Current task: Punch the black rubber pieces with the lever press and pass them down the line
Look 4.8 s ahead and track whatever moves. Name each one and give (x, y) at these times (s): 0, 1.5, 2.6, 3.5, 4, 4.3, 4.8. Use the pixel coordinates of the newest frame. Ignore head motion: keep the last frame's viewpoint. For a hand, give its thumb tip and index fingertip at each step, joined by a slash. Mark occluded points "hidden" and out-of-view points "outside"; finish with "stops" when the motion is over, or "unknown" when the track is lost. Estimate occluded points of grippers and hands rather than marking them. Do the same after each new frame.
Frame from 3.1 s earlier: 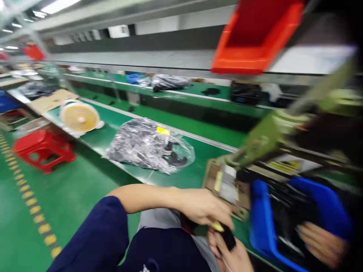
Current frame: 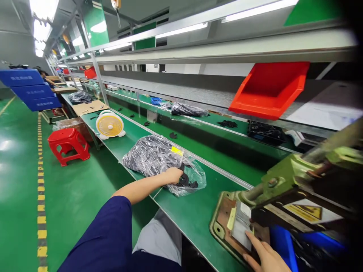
small black plastic clip: hidden hidden outside (243, 271) (242, 216) (245, 216) (248, 216)
left hand: (176, 178)/(180, 176) (195, 180)/(190, 181) outside (237, 261)/(245, 267) (235, 211)/(235, 214) (234, 208)/(236, 212) (234, 210)/(241, 217)
right hand: (246, 245)/(241, 232) outside outside (246, 270)/(238, 268) outside outside unknown

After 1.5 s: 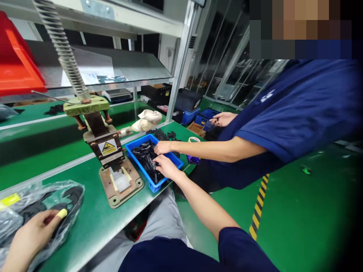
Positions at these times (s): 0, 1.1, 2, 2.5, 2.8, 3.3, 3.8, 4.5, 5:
tape-wrapped press lever: (142, 123) (142, 123) (142, 123) (142, 123) (142, 123) (166, 119) (151, 156) stops
curved black rubber piece: hidden hidden hidden hidden hidden hidden hidden (70, 199) (76, 203)
small black plastic clip: hidden (145, 205) (128, 220) (113, 183) (117, 177) (118, 176) hidden hidden hidden
left hand: (61, 212)/(60, 220) (137, 211)/(141, 209) (120, 224)/(124, 219) (108, 186)/(110, 187) (110, 182)/(114, 182) (110, 184)/(117, 180) (111, 185)/(118, 181) (67, 201)/(75, 191) (66, 206)/(76, 199)
right hand: (152, 166)/(152, 161) (145, 208)/(146, 204) (127, 216)/(130, 217) (133, 200)/(135, 205) (143, 196)/(145, 201) (149, 141)/(145, 121) (149, 183)/(151, 185) stops

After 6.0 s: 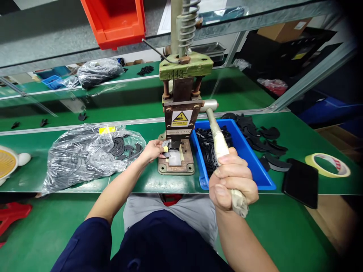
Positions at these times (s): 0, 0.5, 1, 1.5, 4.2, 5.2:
curved black rubber piece: (163, 153) (167, 149) (169, 150) (167, 147) (158, 151) (172, 145)
left hand: (169, 150)/(166, 147) (168, 152)/(164, 149) (170, 152)/(166, 148) (167, 152)/(167, 148) (155, 150)/(155, 150) (170, 150)/(166, 147)

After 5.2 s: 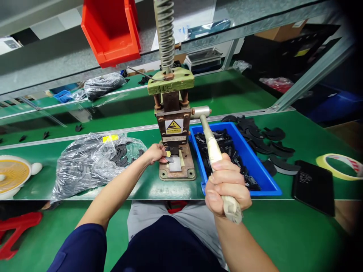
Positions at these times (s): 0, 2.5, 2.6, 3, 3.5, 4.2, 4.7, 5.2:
tape-wrapped press lever: (214, 151) hidden hidden hidden (265, 108) stops
curved black rubber piece: (172, 151) hidden hidden hidden (153, 196) (125, 146) (94, 123) (97, 121)

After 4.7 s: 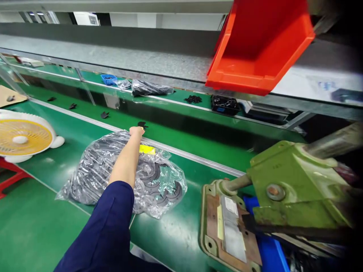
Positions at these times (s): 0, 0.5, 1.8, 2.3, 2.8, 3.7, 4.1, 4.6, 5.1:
curved black rubber piece: (142, 125) (144, 124) (159, 149) stops

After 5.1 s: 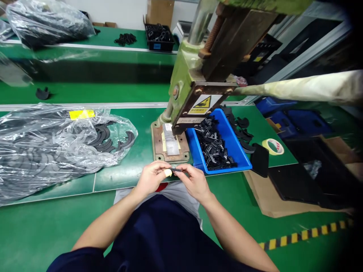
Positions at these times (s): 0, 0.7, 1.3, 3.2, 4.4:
tape-wrapped press lever: (306, 88) (306, 88) (306, 88) (215, 130) (217, 129)
small black plastic clip: (175, 171) (175, 172) (170, 136) hidden hidden
left hand: (172, 171)/(171, 169) (168, 173)/(175, 173) (163, 138)/(168, 139) unknown
right hand: (175, 172)/(175, 170) (174, 167)/(172, 169) (217, 171)/(209, 176) (266, 200)/(238, 171) (260, 199)/(249, 173)

